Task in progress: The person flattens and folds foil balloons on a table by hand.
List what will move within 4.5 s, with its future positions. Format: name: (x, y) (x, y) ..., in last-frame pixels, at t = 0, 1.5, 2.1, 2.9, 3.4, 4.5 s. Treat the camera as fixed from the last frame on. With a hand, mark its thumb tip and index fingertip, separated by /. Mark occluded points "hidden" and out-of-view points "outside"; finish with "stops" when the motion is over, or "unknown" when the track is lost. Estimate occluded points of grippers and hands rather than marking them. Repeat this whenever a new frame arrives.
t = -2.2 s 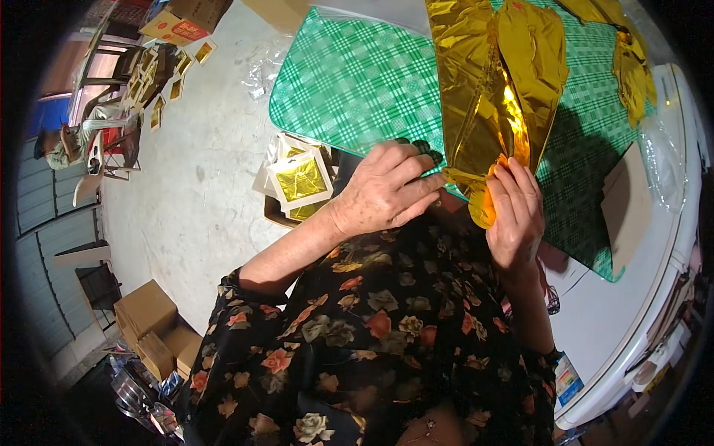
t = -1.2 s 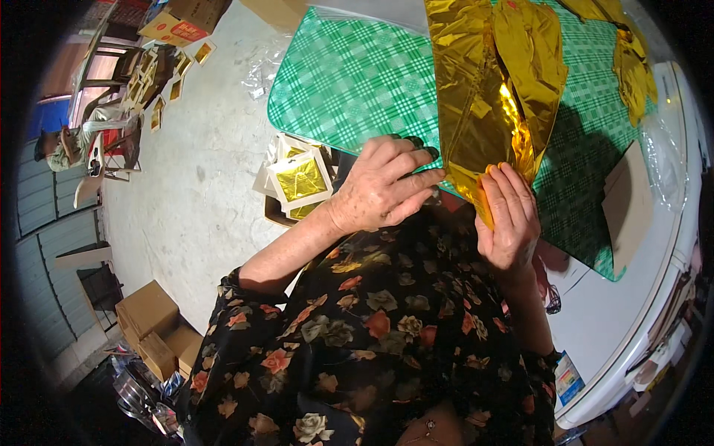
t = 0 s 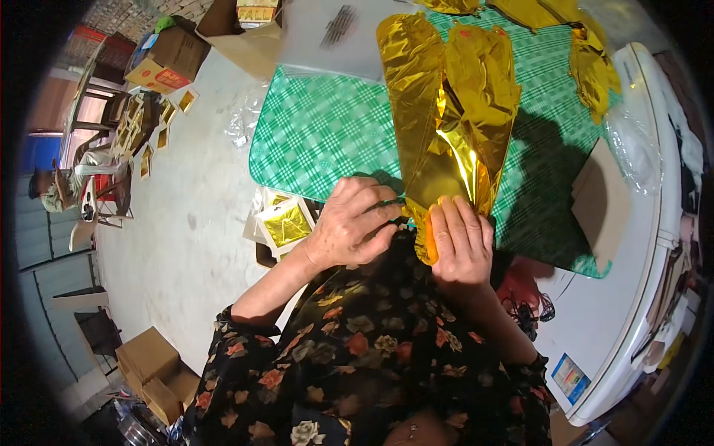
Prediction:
left hand: (387, 225)/(398, 210) (446, 164)/(449, 141) (446, 165)/(448, 143) (446, 165)/(448, 145) (443, 165)/(447, 146) (447, 167)/(454, 139)
right hand: (438, 231)/(440, 206) (477, 176)/(484, 131) (542, 154)/(575, 129) (473, 139)/(472, 106) (468, 124)/(471, 94) unknown

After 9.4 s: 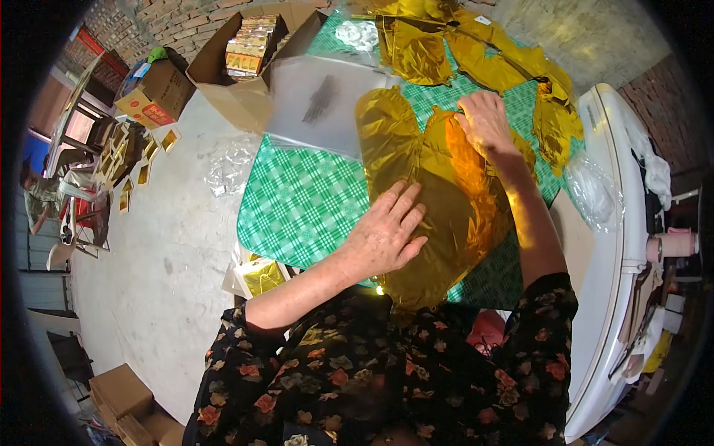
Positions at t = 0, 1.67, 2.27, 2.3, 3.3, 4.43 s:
gold foil balloon: (437, 190) (438, 189) (435, 194) (434, 194) (440, 201) (434, 204)
left hand: (422, 239)/(420, 207) (421, 236)/(421, 205) (414, 200)/(414, 170) (415, 187)/(416, 158) (429, 180)/(436, 157) (372, 264)/(369, 244)
right hand: (458, 114)/(460, 103) (448, 129)/(445, 112) (448, 129)/(440, 109) (449, 128)/(442, 108) (433, 257)/(426, 223) (447, 274)/(441, 258)

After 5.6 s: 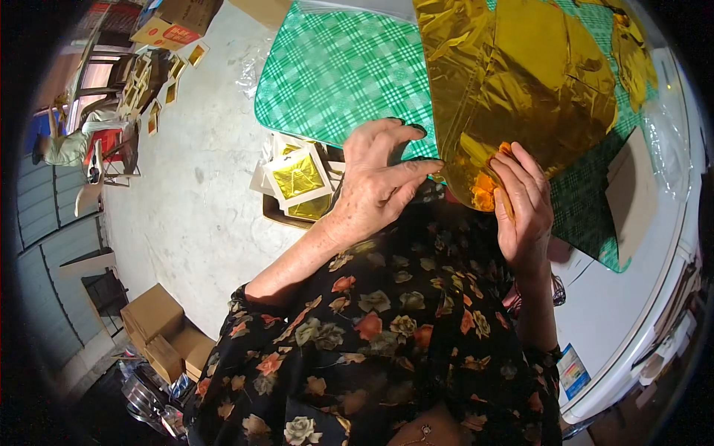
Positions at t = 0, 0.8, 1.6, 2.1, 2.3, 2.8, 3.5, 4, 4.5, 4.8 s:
left hand: (415, 181)/(436, 169) (436, 190)/(433, 169) (428, 183)/(432, 175) (427, 183)/(430, 176) (427, 183)/(429, 176) (424, 182)/(427, 162) (546, 71)/(537, 28) (544, 68)/(532, 27) (539, 54)/(526, 19) (538, 55)/(528, 20)
right hand: (505, 187)/(498, 160) (492, 191)/(489, 168) (485, 200)/(483, 172) (478, 199)/(477, 180) (477, 203)/(475, 183) (475, 201)/(471, 181) (473, 203)/(467, 183) (463, 208)/(466, 191) stops

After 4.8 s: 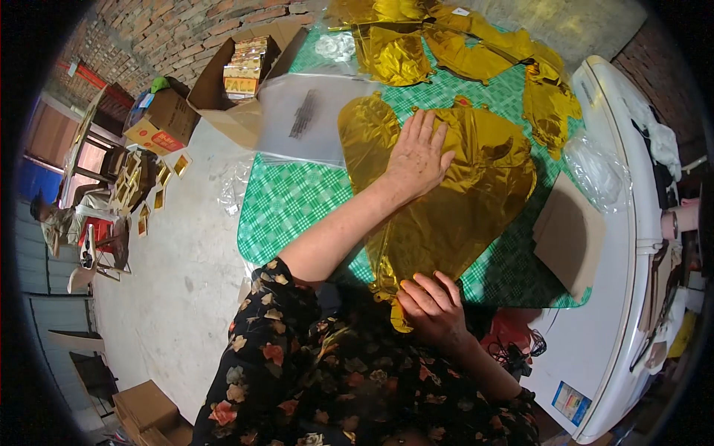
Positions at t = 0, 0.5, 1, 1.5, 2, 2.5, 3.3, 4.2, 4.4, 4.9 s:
left hand: (452, 154)/(441, 122) (448, 152)/(441, 121) (450, 154)/(451, 127) (453, 154)/(452, 127) (451, 155)/(449, 129) (453, 155)/(450, 125) (438, 132)/(431, 104) (460, 157)/(453, 122) stops
right hand: (405, 307)/(402, 294) (453, 282)/(457, 253) (499, 128)/(509, 117) (506, 117)/(513, 116) (477, 75)/(474, 75) (475, 142)/(470, 120) (464, 144)/(461, 119) (465, 136)/(467, 114) (467, 131)/(468, 109) (498, 160)/(503, 148)

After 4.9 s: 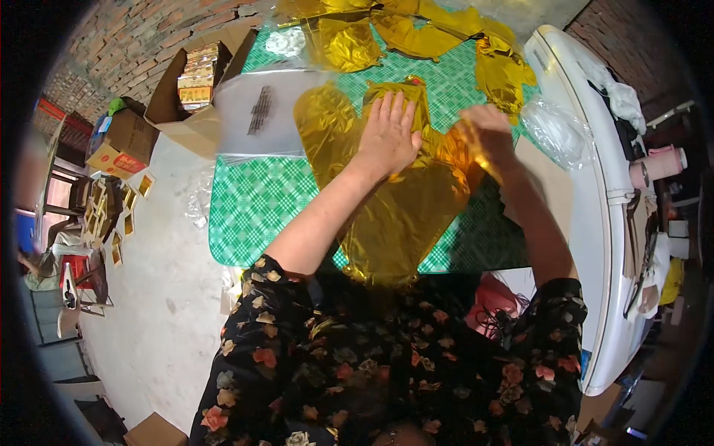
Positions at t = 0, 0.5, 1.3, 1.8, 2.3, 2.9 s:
right hand: (461, 133)/(464, 121) (481, 120)/(486, 124) (454, 160)/(457, 134) (430, 165)/(433, 133) (443, 176)/(443, 143) (427, 171)/(431, 138)

